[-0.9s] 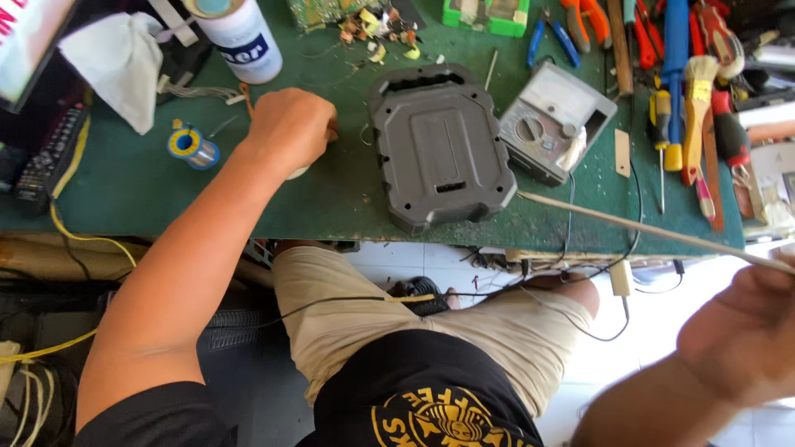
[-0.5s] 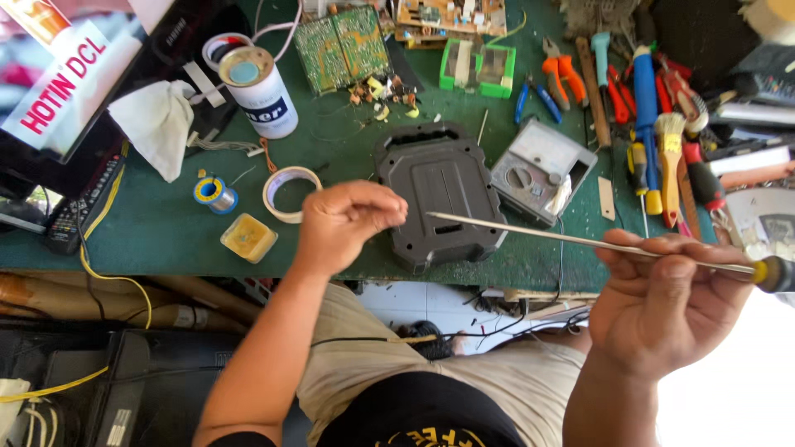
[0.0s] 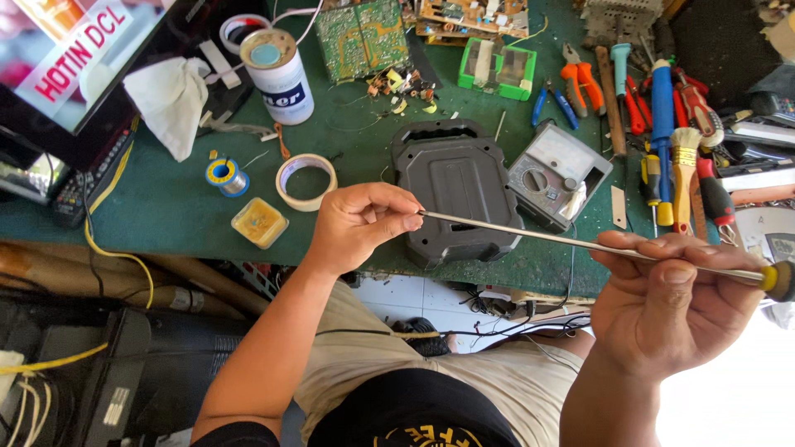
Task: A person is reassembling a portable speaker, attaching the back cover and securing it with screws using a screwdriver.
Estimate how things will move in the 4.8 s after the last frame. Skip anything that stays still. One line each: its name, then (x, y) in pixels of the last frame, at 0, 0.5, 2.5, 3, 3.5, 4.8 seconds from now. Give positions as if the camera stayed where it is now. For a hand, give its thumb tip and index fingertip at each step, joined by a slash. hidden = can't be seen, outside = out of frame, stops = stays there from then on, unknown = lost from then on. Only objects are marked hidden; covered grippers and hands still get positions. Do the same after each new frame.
long screwdriver with yellow and black handle: (652, 257) (639, 180) (460, 106) (447, 118) (439, 125) (672, 227)
left hand: (416, 225)/(413, 214) (420, 234)/(411, 198) (420, 235)/(409, 208) unknown
right hand: (682, 263)/(705, 254) (613, 180)/(641, 163) (425, 185)/(443, 159) (442, 196)/(458, 180) (445, 196)/(438, 171) (761, 241)/(728, 219)

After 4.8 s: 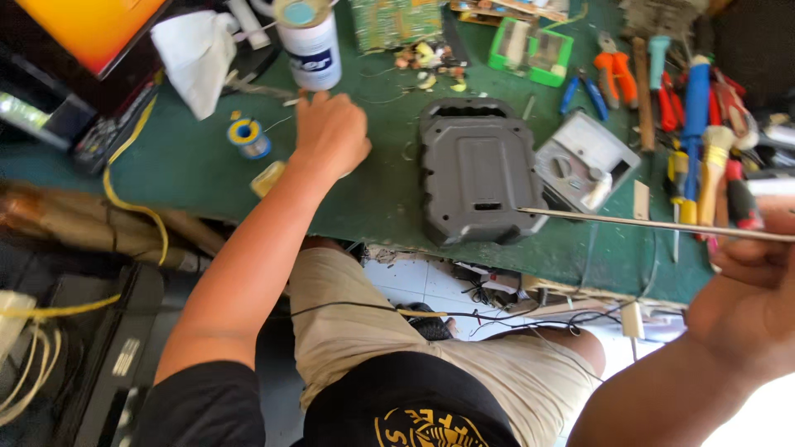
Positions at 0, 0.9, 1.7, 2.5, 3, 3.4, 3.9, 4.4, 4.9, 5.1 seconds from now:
long screwdriver with yellow and black handle: (708, 230) (739, 226) outside (687, 101) (619, 117) (629, 119) (628, 123) (619, 130) (625, 113) (669, 135)
small dark screw: hidden (458, 158) (531, 145) (521, 219) hidden hidden hidden hidden hidden hidden
left hand: (362, 142)/(349, 135) (447, 164)/(455, 154) (512, 209)/(491, 156) (496, 235)/(493, 199) (497, 234)/(493, 197) (496, 233)/(491, 196) (494, 234)/(491, 196) (493, 236)/(489, 198) (495, 234)/(489, 198) (453, 173)/(437, 168)
right hand: outside/(768, 225) (737, 217)/(738, 214) outside (640, 100)/(654, 109) (546, 135)/(589, 138) (590, 127)/(598, 123) (576, 125)/(621, 134) (596, 137)/(605, 126) (575, 124)/(578, 135) (666, 111)/(666, 124)

